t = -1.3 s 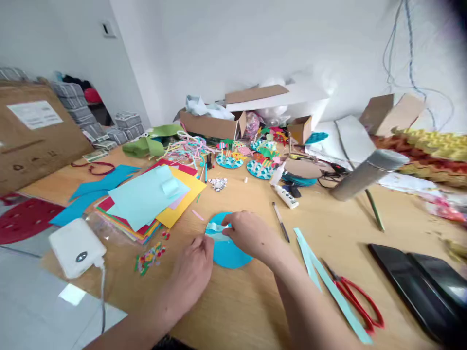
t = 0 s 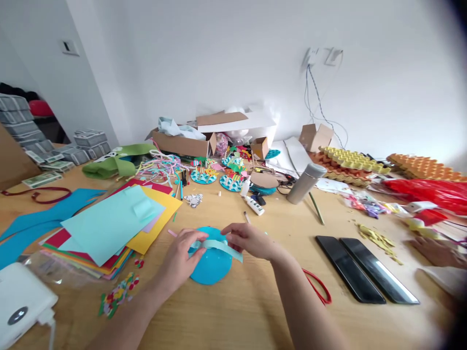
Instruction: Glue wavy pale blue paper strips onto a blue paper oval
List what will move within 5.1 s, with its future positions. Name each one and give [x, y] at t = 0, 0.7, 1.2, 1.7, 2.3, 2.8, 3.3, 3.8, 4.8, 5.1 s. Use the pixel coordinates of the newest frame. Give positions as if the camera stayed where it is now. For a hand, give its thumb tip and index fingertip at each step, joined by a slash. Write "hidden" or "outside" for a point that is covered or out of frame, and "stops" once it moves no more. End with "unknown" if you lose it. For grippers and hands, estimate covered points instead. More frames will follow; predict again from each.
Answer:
left hand: [202, 246]/[206, 238] [205, 245]/[210, 244] [204, 245]/[210, 246] [204, 246]/[211, 247] stops
right hand: [222, 238]/[220, 239] [233, 249]/[234, 249] [231, 258]/[234, 252] [231, 258]/[233, 257] stops

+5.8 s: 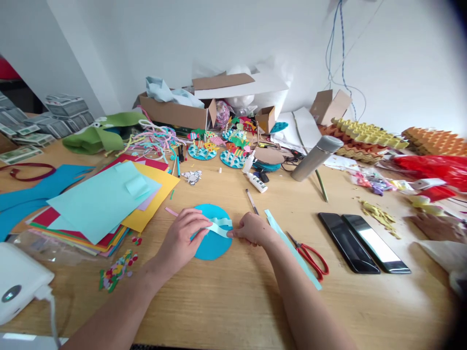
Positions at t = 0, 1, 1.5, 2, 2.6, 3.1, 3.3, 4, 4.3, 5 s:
pale blue paper strip: [214, 227] [213, 227] [204, 226] [203, 226] [198, 227] [201, 226] stops
left hand: [207, 227]/[215, 226] [208, 228]/[214, 227] [172, 216]/[190, 212] [171, 246]/[190, 232] [183, 237]/[192, 226] [197, 231]/[203, 209] [197, 229]/[204, 211] [196, 229]/[203, 209] [195, 231]/[199, 220] [193, 230]/[197, 226]
right hand: [229, 236]/[244, 239] [226, 237]/[240, 240] [225, 229]/[240, 240] [222, 239]/[222, 223] [211, 238]/[210, 227] [212, 239]/[206, 225] [213, 239]/[204, 224] [213, 239]/[212, 224] [220, 239]/[227, 227] [216, 235]/[206, 226]

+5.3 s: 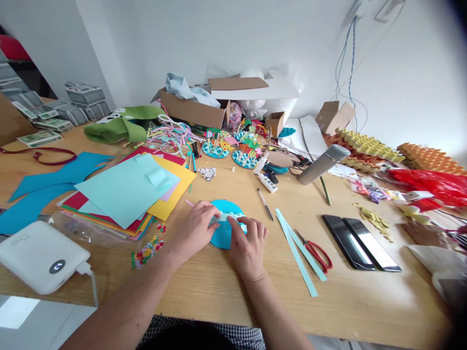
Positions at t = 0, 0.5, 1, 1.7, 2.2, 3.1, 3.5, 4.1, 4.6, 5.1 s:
left hand: [214, 222]/[220, 218] [207, 220]/[220, 215] [205, 208]/[214, 206] [208, 216]/[218, 209] [208, 215]/[220, 208] [208, 219]/[221, 214] [220, 222]/[229, 222] [223, 220]/[227, 225] stops
right hand: [236, 227]/[229, 218] [236, 230]/[226, 219] [235, 237]/[225, 222] [231, 241]/[226, 224] [229, 242]/[226, 224] [231, 239]/[225, 223] [230, 241]/[223, 232] [232, 242]/[225, 225] stops

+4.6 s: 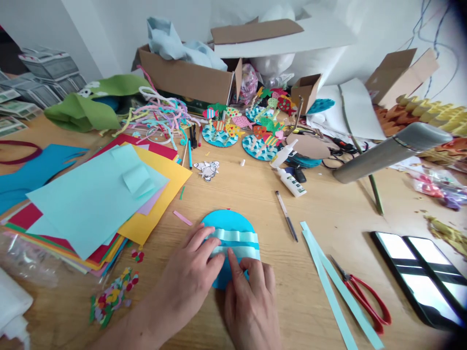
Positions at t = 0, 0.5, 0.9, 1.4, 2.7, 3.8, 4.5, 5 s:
left hand: [217, 253]/[225, 257] [216, 253]/[224, 257] [213, 255]/[224, 258] [201, 266]/[221, 264] [209, 300]/[220, 307] [209, 302]/[221, 306] [214, 302]/[222, 299] [216, 300]/[231, 276]
right hand: [236, 278]/[228, 251] [233, 274]/[227, 249] [233, 275]/[226, 250] [235, 276]/[227, 250] [233, 276]/[226, 250] [231, 273]/[223, 255] [264, 268]/[243, 244] [281, 276]/[271, 255]

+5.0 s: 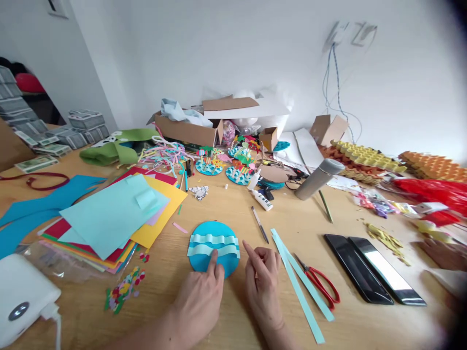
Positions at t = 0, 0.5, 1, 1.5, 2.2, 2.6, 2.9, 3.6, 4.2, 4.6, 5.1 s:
left hand: [207, 288]/[218, 273] [207, 288]/[218, 270] [207, 289]/[217, 273] [207, 287]/[217, 277] [208, 286]/[218, 278] [207, 288]/[217, 279] [207, 287]/[216, 280] [208, 283]/[217, 278] [206, 290]/[218, 275] [201, 308]/[216, 291] [185, 282]/[198, 247]
right hand: [252, 261]/[243, 242] [243, 268]/[234, 247] [240, 267]/[231, 247] [232, 268]/[227, 251] [226, 267]/[224, 253] [227, 265]/[223, 254] [229, 263]/[222, 257] [226, 265]/[223, 252] [230, 264]/[224, 250] [228, 268]/[222, 250] [209, 268]/[211, 251]

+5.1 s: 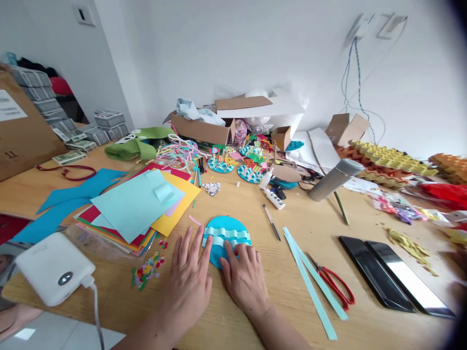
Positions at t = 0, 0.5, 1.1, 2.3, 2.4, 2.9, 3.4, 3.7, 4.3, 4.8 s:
left hand: [201, 269]/[213, 238] [217, 263]/[218, 237] [222, 265]/[219, 240] [219, 261]/[218, 241] [219, 259]/[218, 242] [221, 256]/[219, 243] [219, 250]/[220, 244] stops

